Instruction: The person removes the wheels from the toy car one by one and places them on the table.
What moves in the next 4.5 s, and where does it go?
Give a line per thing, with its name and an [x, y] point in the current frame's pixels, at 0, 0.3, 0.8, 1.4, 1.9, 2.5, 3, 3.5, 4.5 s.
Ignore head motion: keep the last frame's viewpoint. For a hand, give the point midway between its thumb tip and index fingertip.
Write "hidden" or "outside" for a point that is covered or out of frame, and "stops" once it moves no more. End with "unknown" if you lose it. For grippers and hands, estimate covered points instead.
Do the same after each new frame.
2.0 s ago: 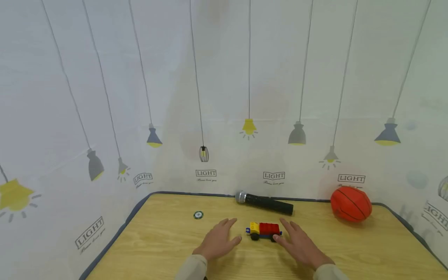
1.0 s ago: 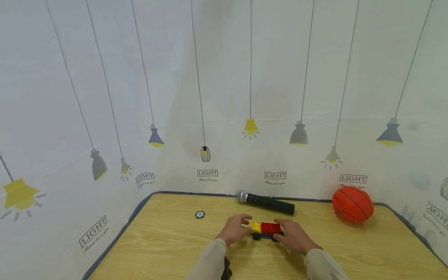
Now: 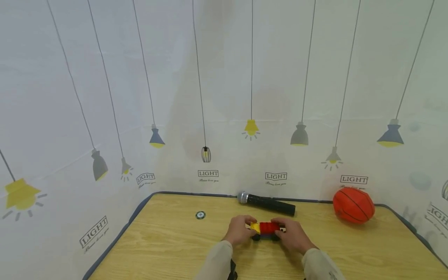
black toy wheel: [275, 237] [276, 231] [276, 227] [277, 212] [273, 210] [272, 210] [270, 214] [270, 213] [267, 216]
black toy wheel: [256, 236] [257, 237] [260, 237] [265, 234] [264, 227] [265, 230] [261, 236] [266, 234] [264, 238]
left hand: [256, 223] [257, 224] [257, 223] [262, 216] [261, 214] stops
right hand: [271, 222] [269, 218] [268, 212] [271, 207] [270, 206] [266, 205] [264, 207] [264, 206] [260, 210]

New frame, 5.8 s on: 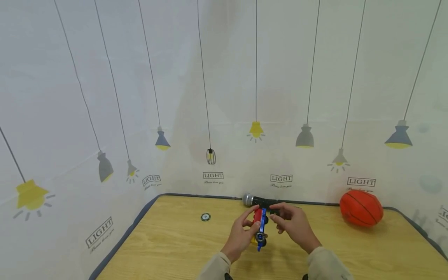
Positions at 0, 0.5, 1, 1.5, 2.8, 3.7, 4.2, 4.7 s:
black toy wheel: [275, 212] [284, 213] [292, 227] [296, 238] stops
right hand: [269, 209] [280, 207] [291, 222] [293, 231] [281, 223] [266, 227] [258, 228] [257, 233]

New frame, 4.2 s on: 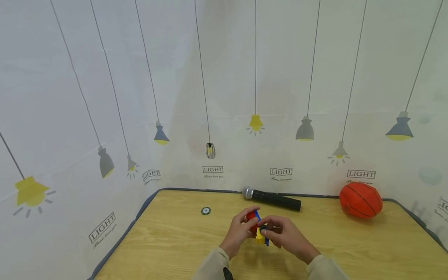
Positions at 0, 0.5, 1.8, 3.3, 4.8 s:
black toy wheel: [264, 229] [264, 233] [264, 236] [260, 234] [286, 224]
right hand: [258, 221] [257, 226] [261, 227] [253, 230] [278, 218]

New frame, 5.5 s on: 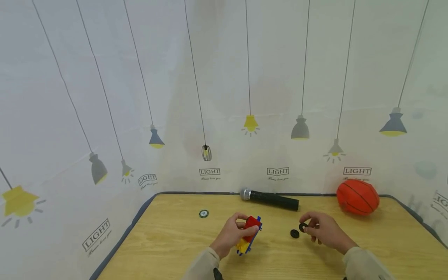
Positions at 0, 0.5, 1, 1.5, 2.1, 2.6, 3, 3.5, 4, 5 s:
red, yellow and blue toy car: [249, 234] [251, 232] [253, 233] [253, 233] [254, 234] [256, 234] [255, 234] [255, 232] [255, 227] [257, 214]
black toy wheel: hidden hidden [255, 220] [255, 220] [256, 222] [257, 224] [257, 224] [256, 224] [258, 220] [263, 213]
left hand: [253, 218] [254, 218] [256, 221] [256, 221] [257, 223] [257, 224] [258, 223] [257, 223] [256, 221] [255, 202]
right hand: [298, 222] [301, 225] [301, 228] [300, 228] [288, 220] [267, 216] [261, 219] [258, 224] [258, 223] [261, 218]

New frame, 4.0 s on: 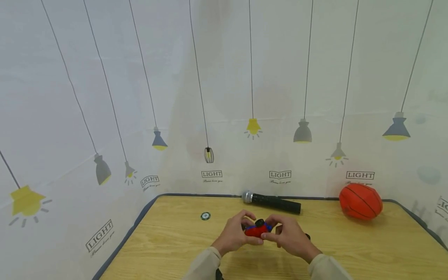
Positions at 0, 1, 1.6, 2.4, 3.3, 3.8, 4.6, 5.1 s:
red, yellow and blue toy car: [257, 230] [259, 217] [255, 221] [261, 226] [260, 232] [249, 234] stops
black toy wheel: [260, 223] [265, 216] [262, 226] [266, 232] [262, 240] [266, 237] [294, 230] [311, 230]
black toy wheel: [244, 226] hidden [253, 205] [261, 210] [265, 217] [254, 219] [251, 222] [251, 222]
left hand: [258, 224] [257, 205] [257, 209] [262, 212] [263, 220] [255, 220] [247, 222] [248, 216]
right hand: [260, 226] [263, 221] [264, 226] [259, 224] [255, 235] [259, 234] [287, 224] [307, 225]

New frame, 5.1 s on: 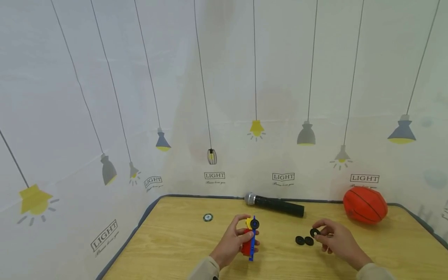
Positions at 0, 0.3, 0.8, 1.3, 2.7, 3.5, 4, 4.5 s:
red, yellow and blue toy car: [250, 238] [251, 241] [255, 241] [256, 242] [259, 242] [261, 243] stops
black toy wheel: [314, 233] [323, 239] [322, 241] [319, 244] stops
black toy wheel: [254, 224] [258, 227] [261, 228] [263, 228] [265, 228] stops
left hand: [251, 218] [253, 220] [256, 220] [258, 221] [259, 222] [262, 223] stops
right hand: [310, 228] [318, 232] [319, 233] [317, 235] [294, 216] [265, 222] [260, 222] [261, 224]

